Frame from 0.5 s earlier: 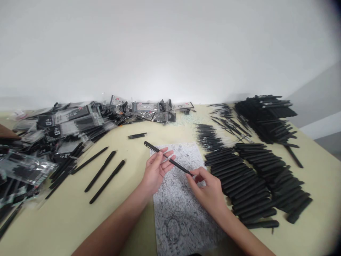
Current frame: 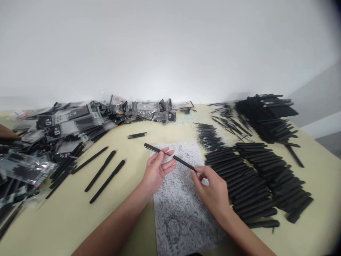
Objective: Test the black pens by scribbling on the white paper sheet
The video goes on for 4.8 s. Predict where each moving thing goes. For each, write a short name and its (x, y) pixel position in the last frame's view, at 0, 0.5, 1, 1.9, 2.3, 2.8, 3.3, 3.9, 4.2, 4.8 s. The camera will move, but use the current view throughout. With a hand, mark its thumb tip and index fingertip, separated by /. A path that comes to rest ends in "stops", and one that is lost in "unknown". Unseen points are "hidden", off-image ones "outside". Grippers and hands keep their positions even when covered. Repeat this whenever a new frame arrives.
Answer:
black pen: (173, 158) (170, 160) (173, 158) (174, 161) (174, 161) (173, 161) (172, 163) (172, 164) (172, 166) (168, 171)
left hand: (164, 151)/(168, 149) (163, 150)/(167, 150) (164, 151)/(168, 150) (170, 155)/(176, 153) (171, 155)/(176, 152) (169, 155)/(176, 153) (166, 155)/(174, 154) (168, 157)/(173, 154) (167, 159)/(173, 154) (163, 159)/(170, 159)
right hand: (193, 172)/(194, 172) (187, 178)/(187, 181) (193, 173)/(192, 174) (188, 178)/(188, 178) (190, 179)/(189, 182) (186, 180)/(186, 180) (186, 181)/(185, 179) (192, 182)/(185, 182) (192, 186)/(183, 186) (182, 188)/(179, 188)

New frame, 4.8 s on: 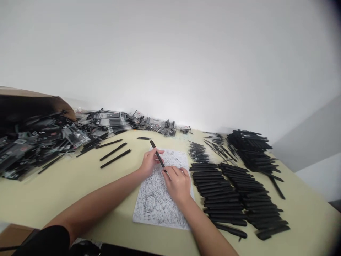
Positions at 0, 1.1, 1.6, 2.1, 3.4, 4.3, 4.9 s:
black pen: (159, 157) (162, 158) (160, 158) (159, 161) (157, 159) (157, 159) (134, 146)
left hand: (158, 147)/(163, 153) (159, 149)/(165, 149) (156, 150)/(162, 148) (156, 152)/(162, 149) (154, 151)/(160, 149) (154, 151)/(160, 149) (140, 146)/(140, 143)
right hand: (165, 170)/(163, 171) (170, 166)/(168, 168) (172, 168)/(170, 172) (168, 171)/(168, 176) (163, 171)/(167, 177) (165, 171)/(165, 171) (161, 175)/(161, 173)

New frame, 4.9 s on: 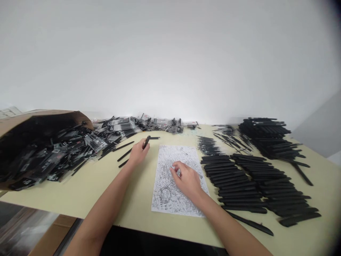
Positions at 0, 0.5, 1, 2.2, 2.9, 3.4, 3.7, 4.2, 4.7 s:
black pen: (145, 144) (135, 155) (134, 153) (131, 157) stops
black pen: (250, 223) (250, 223) (243, 219) (168, 150) (175, 158) stops
left hand: (150, 145)/(150, 142) (138, 156)/(141, 148) (137, 154)/(136, 143) (170, 153)/(172, 154) (170, 159)/(170, 157) stops
right hand: (173, 168)/(172, 167) (180, 167)/(180, 168) (272, 232)/(263, 223) (176, 160)/(175, 159) (184, 158)/(184, 161) (185, 156)/(186, 159) (189, 154)/(188, 164) (186, 156)/(186, 162) (185, 156)/(187, 158)

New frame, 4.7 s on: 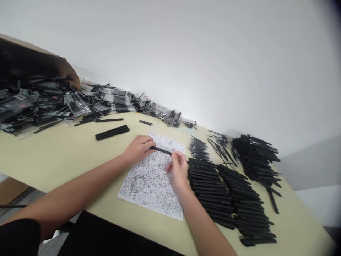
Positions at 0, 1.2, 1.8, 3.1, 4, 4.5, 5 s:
black pen: (160, 150) (161, 151) (161, 151) (159, 151) (157, 150) (162, 149) (174, 149)
left hand: (156, 151)/(154, 148) (157, 151)/(156, 149) (156, 151)/(155, 148) (152, 153)/(151, 148) (147, 140)/(144, 147) (149, 142)/(146, 146) (143, 132)/(137, 143)
right hand: (173, 152)/(174, 154) (174, 153)/(174, 155) (172, 152)/(173, 153) (170, 155)/(171, 154) (170, 157)/(169, 155) (173, 156)/(172, 154) (180, 156)/(180, 153)

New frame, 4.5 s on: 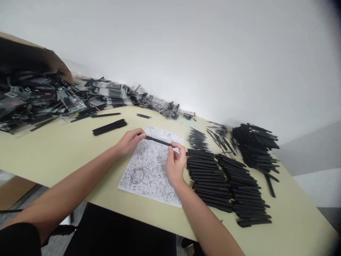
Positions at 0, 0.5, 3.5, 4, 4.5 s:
black pen: (159, 142) (171, 141) (163, 144) stops
black pen cap section: hidden (139, 131) hidden (131, 106) (135, 106)
thin pen refill: hidden (150, 134) hidden (141, 113) (143, 112)
left hand: (146, 134)/(143, 140) (139, 125)/(134, 136) unknown
right hand: (170, 148)/(170, 145) (178, 147)/(178, 144) (168, 146)/(168, 148) stops

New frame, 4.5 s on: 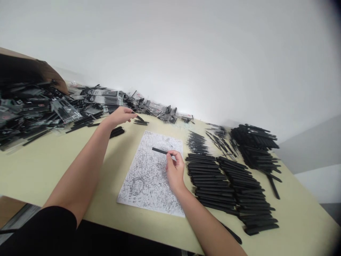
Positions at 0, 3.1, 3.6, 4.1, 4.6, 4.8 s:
black pen cap section: (132, 113) hidden hidden (161, 130) (134, 143) (136, 146)
thin pen refill: hidden hidden (218, 132) (173, 129) (143, 137) (143, 142)
left hand: (139, 116)/(134, 119) (200, 145)/(203, 144) (209, 135)/(209, 135) (170, 132)/(178, 126) (143, 142)/(143, 137) (144, 146)/(146, 144)

